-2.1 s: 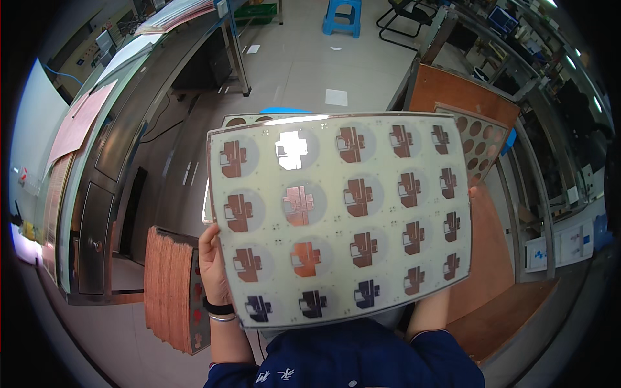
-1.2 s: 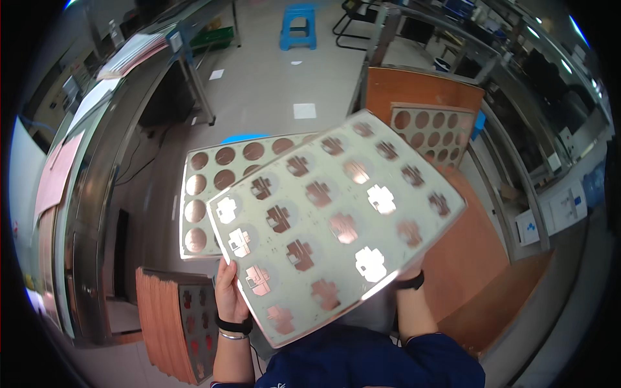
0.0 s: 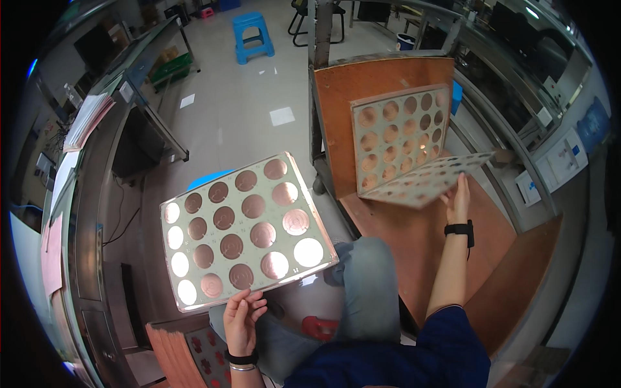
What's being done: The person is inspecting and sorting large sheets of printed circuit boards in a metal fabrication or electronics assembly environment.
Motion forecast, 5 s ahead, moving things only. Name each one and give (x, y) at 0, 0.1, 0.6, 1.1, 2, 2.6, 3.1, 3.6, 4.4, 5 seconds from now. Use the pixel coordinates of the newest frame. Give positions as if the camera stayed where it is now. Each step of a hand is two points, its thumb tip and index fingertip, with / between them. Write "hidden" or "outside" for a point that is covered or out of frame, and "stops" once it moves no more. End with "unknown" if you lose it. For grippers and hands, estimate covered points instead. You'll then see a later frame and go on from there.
green circuit board sheet with copper pads: (429, 180) (402, 165) (403, 133) stops
green circuit board sheet with copper pads: (244, 229) (244, 229) (244, 229) (244, 229) (231, 231) (227, 232) (257, 250) (237, 252) (247, 268) (256, 272)
left hand: (243, 301)/(247, 292) (242, 301)/(246, 292) (238, 304)/(241, 296) (193, 301)/(194, 292) (179, 294)/(180, 289) (167, 308)/(167, 297) (165, 322)/(165, 305) (216, 316)/(215, 299) (219, 321)/(223, 315) (220, 326)/(222, 311)
right hand: (459, 174)/(457, 169) (440, 158)/(441, 149) (352, 163)/(377, 140) (364, 163)/(381, 143) (318, 246)/(317, 224) (342, 221)/(337, 207) (377, 232)/(367, 232) (369, 245)/(352, 240) (359, 249)/(344, 253) (365, 255)/(358, 265)

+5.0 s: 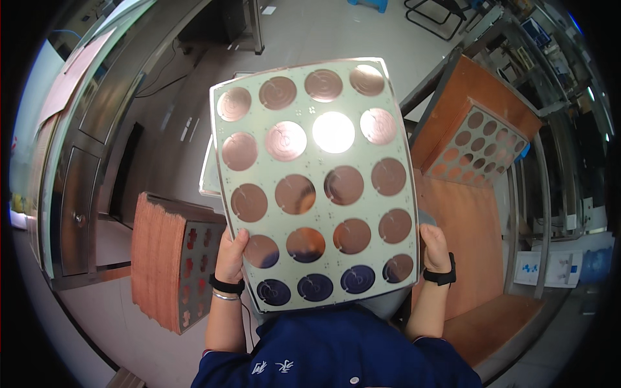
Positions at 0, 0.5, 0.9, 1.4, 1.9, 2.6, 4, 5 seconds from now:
green circuit board sheet with copper pads: (319, 188) (350, 197) (352, 131) (333, 185) (333, 196) (334, 204) (331, 203) (326, 140)
left hand: (244, 230)/(249, 214) (215, 228)/(247, 208) (248, 227)/(248, 203) (225, 225)/(229, 218) (221, 224)/(229, 219) (220, 221)/(228, 216) (222, 238)/(233, 218) (238, 216)/(243, 191)
right hand: (423, 226)/(409, 232) (435, 196)/(421, 187) (410, 209)/(405, 187) (466, 219)/(455, 202) (458, 221)/(449, 208) (457, 226)/(457, 207) (431, 212)/(420, 214) (455, 222)/(438, 214)

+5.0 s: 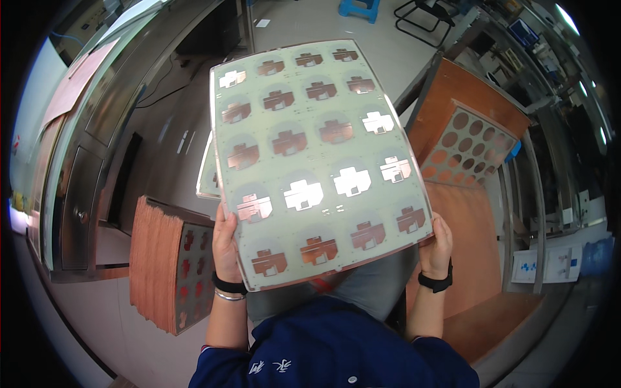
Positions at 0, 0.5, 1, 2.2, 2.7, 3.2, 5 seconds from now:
green circuit board sheet with copper pads: (312, 144) (306, 150) (331, 169) (459, 162) (467, 222) (478, 171) (472, 151)
green circuit board sheet with copper pads: (208, 175) (208, 175) (208, 175) (208, 175) (208, 175) (208, 175) (363, 158)
left hand: (231, 215)/(235, 192) (221, 221)/(226, 198) (234, 238)/(237, 212) (226, 193)/(230, 178) (237, 195)/(242, 185) (227, 191)/(232, 181) (219, 198)/(226, 176)
right hand: (441, 218)/(424, 211) (430, 231)/(415, 230) (422, 216)/(411, 198) (482, 241)/(488, 225) (475, 248)/(483, 245) (463, 169)/(466, 161) (424, 215)/(415, 202)

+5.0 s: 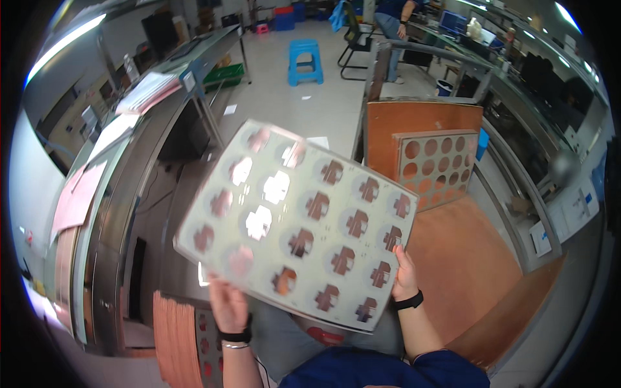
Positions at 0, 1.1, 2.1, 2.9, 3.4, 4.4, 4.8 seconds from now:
green circuit board sheet with copper pads: (308, 223) (282, 237) (314, 217) (296, 264) (292, 270) (314, 272) (296, 278)
left hand: (215, 281)/(216, 263) (229, 291)/(232, 276) (226, 295)/(242, 276) (220, 299)/(225, 296) (218, 300)/(223, 301) (202, 285)/(193, 266) (226, 297)/(230, 282)
right hand: (395, 246)/(384, 239) (399, 247)/(391, 239) (389, 239)/(380, 228) (417, 245)/(404, 238) (404, 251)/(397, 244) (414, 230)/(403, 223) (394, 246)/(390, 255)

